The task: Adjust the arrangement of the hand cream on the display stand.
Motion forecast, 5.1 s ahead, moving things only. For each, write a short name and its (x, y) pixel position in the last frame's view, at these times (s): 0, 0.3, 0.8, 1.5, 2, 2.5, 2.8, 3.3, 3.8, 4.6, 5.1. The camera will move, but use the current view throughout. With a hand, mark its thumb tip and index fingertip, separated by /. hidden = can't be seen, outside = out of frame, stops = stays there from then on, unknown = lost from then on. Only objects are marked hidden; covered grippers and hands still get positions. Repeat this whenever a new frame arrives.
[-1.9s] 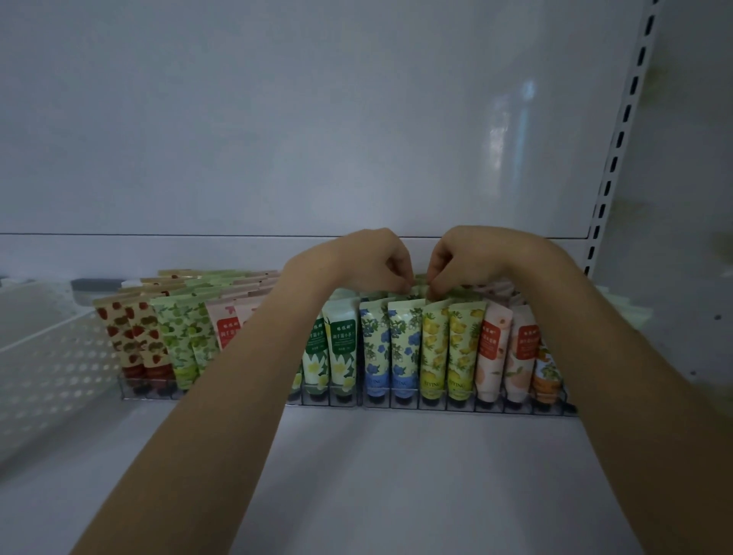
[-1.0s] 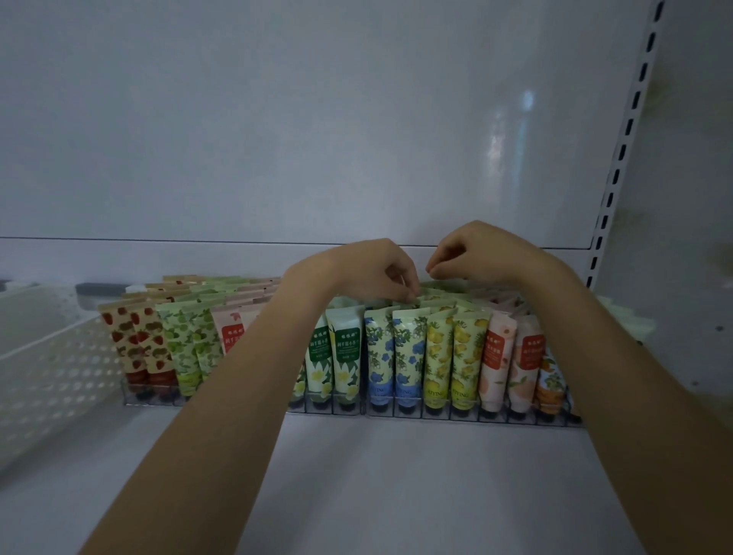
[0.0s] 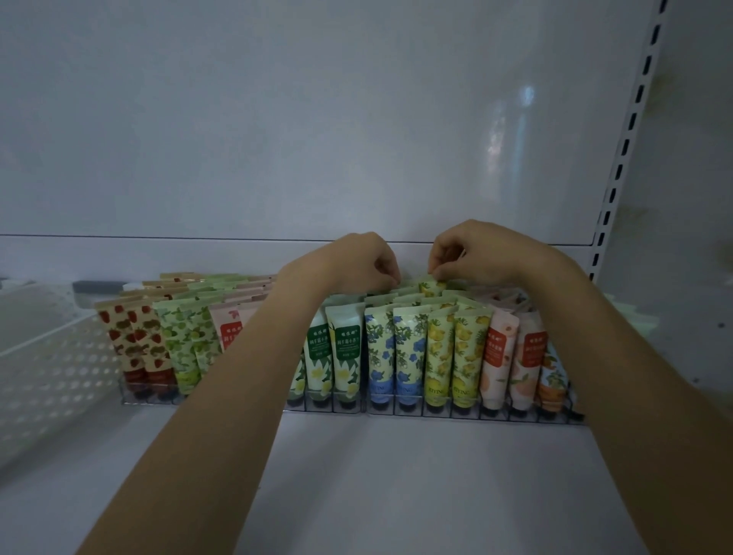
left hand: (395, 279)/(399, 282) (388, 266)/(397, 271) (379, 265)/(397, 276) (387, 266)/(399, 271) (412, 264)/(431, 274) (423, 276)/(440, 283) (425, 278)/(436, 285) (439, 287)/(446, 290) (436, 287)/(444, 291) (436, 288)/(442, 293) (455, 312)/(450, 311)
right hand: (428, 277)/(427, 277) (434, 255)/(429, 259) (424, 274)/(418, 275) (454, 283)/(444, 284) (451, 268)/(445, 267) (461, 291)/(446, 294) (453, 279)/(442, 283) (459, 304)/(453, 297) (462, 304)/(456, 303) (448, 292)/(446, 292) (464, 311)/(467, 306)

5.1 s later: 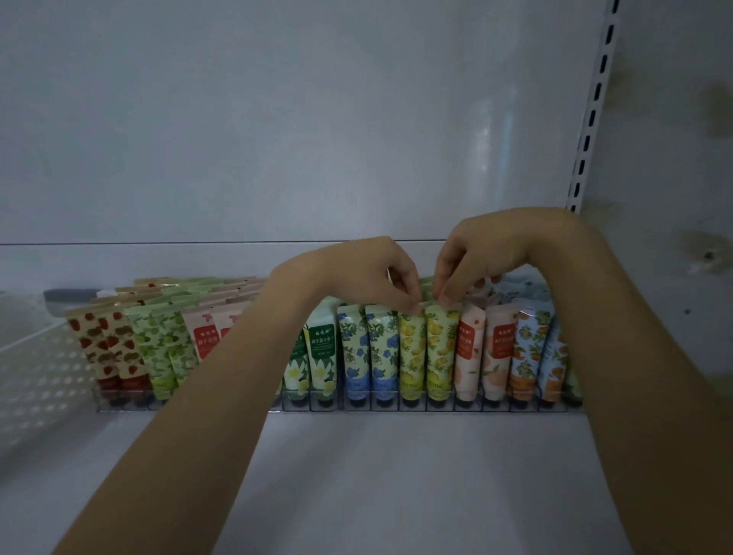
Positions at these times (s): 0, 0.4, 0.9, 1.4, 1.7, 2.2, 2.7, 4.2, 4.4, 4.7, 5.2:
pink peach hand cream tube: (468, 352) (468, 352) (468, 352) (468, 352) (468, 352) (468, 352) (468, 352) (471, 341) (472, 333) (470, 351) (468, 354)
left hand: (426, 307)/(421, 306) (427, 299)/(422, 300) (400, 251)/(408, 257) (423, 271)/(430, 264) (421, 270)/(433, 267) (416, 265)/(432, 267) (436, 277)/(441, 270) (455, 307)/(449, 304) (454, 305)/(444, 305) (456, 304)/(443, 305) (475, 296)/(468, 299)
right hand: (435, 306)/(438, 301) (428, 297)/(433, 295) (474, 239)/(469, 239) (452, 268)/(437, 266) (456, 273)/(438, 269) (451, 271)/(438, 270) (448, 281)/(441, 279) (466, 299)/(455, 293) (470, 290)/(464, 287) (465, 310)/(462, 303) (503, 313)/(498, 307)

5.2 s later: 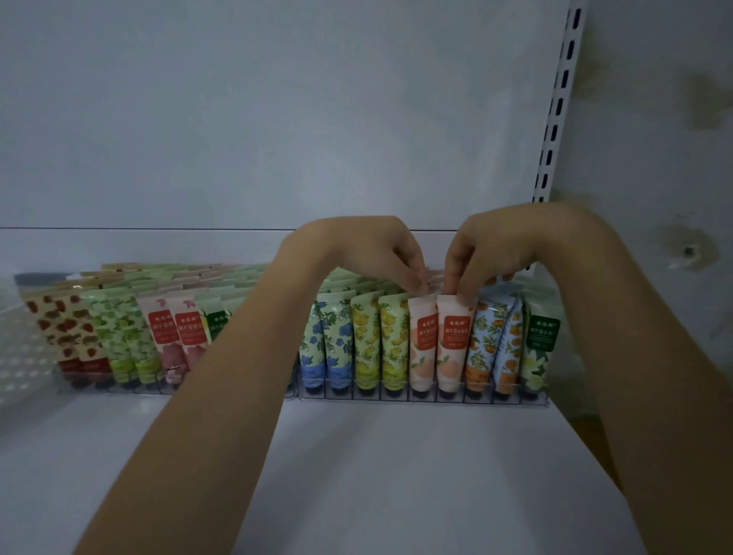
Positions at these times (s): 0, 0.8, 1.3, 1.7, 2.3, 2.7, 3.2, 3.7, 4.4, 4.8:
left hand: (429, 286)/(424, 289) (430, 287)/(432, 292) (428, 283)/(432, 288) (420, 259)/(432, 266) (417, 268)/(427, 273) (410, 242)/(423, 245) (414, 260)/(431, 257) (452, 272)/(451, 273) (467, 277)/(461, 277) (456, 291)/(451, 288)
right hand: (456, 304)/(449, 297) (452, 279)/(446, 276) (442, 295)/(446, 290) (438, 257)/(435, 256) (434, 278)/(430, 276) (436, 266)/(425, 260) (435, 271)/(428, 266) (484, 282)/(486, 275) (486, 289)/(478, 280) (485, 296)/(475, 293)

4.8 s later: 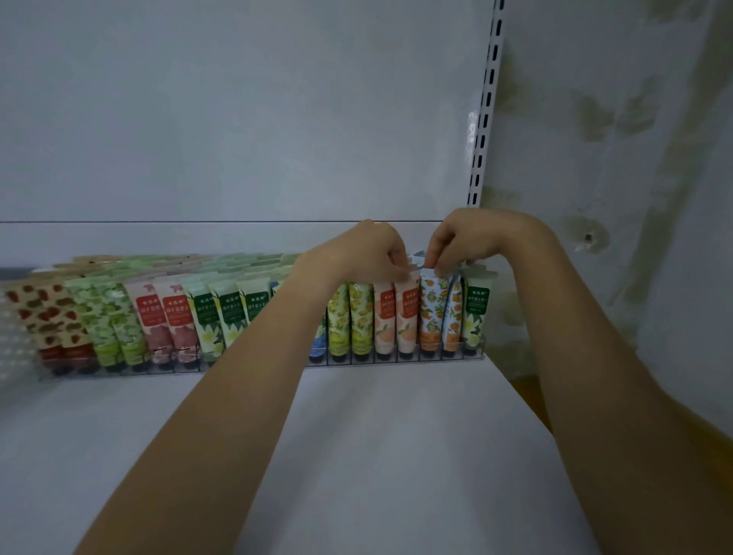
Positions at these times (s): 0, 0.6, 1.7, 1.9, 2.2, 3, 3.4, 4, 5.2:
left hand: (410, 269)/(406, 268) (417, 257)/(426, 259) (409, 255)/(413, 260) (408, 256)/(414, 261) (402, 252)/(414, 254) (406, 258)/(418, 256) (395, 277)/(393, 266) (392, 249)/(400, 256) (410, 255)/(422, 254)
right hand: (432, 273)/(424, 270) (460, 267)/(443, 263) (424, 263)/(420, 261) (420, 266)/(415, 268) (419, 266)/(417, 266) (445, 267)/(436, 267) (421, 251)/(414, 255) (431, 245)/(416, 248) (433, 259)/(432, 261)

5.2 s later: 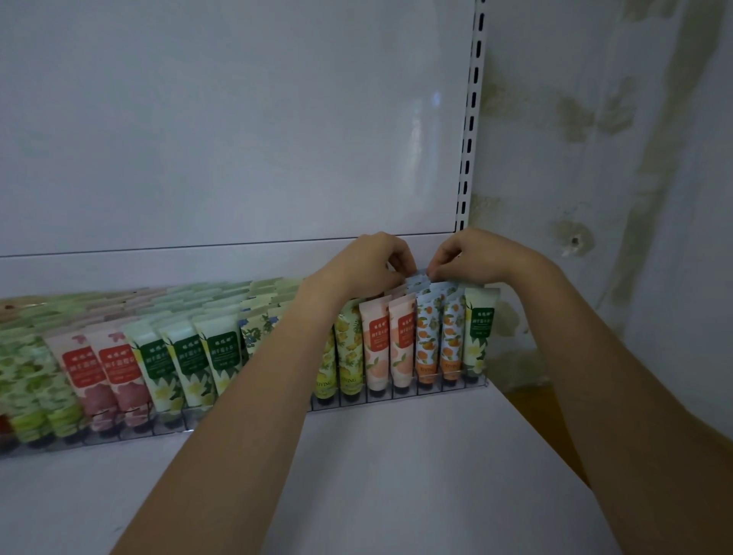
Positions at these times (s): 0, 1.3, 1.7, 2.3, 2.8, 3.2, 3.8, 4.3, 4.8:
left hand: (399, 273)/(412, 272) (386, 261)/(400, 262) (388, 263)/(402, 267) (386, 272)/(392, 276) (384, 272)/(394, 277) (383, 272)/(393, 276) (435, 267)/(444, 273) (447, 289)/(453, 283) (432, 270)/(447, 274)
right hand: (424, 276)/(424, 279) (422, 249)/(415, 250) (417, 267)/(414, 267) (406, 275)/(407, 277) (396, 279)/(402, 280) (401, 277)/(404, 278) (479, 293)/(466, 287) (474, 295)/(459, 291) (463, 279)/(457, 274)

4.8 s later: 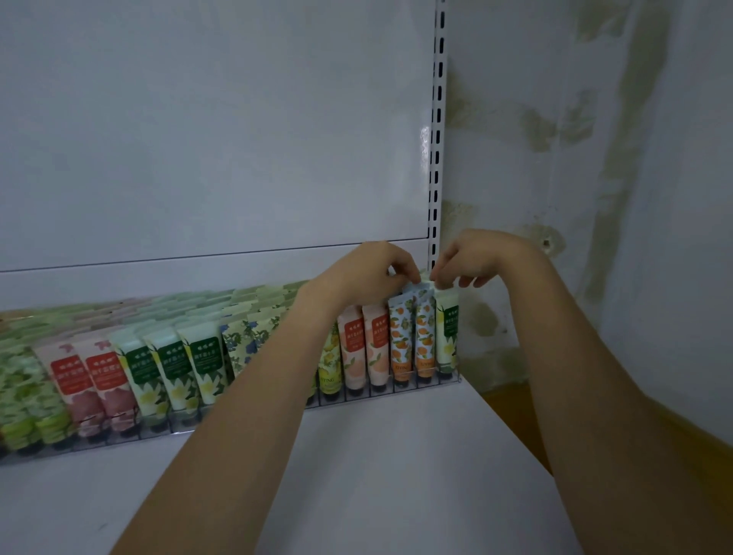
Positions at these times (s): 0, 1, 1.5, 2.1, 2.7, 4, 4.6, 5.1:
left hand: (404, 274)/(419, 277) (379, 261)/(402, 268) (387, 272)/(405, 275) (367, 267)/(388, 273) (369, 271)/(389, 277) (374, 287)/(379, 289) (372, 284)/(380, 286) (352, 274)/(364, 281)
right hand: (435, 282)/(430, 277) (429, 271)/(422, 270) (430, 277)/(417, 276) (419, 267)/(406, 261) (415, 267)/(407, 266) (384, 291)/(382, 288) (384, 286)/(383, 287) (389, 273)/(388, 276)

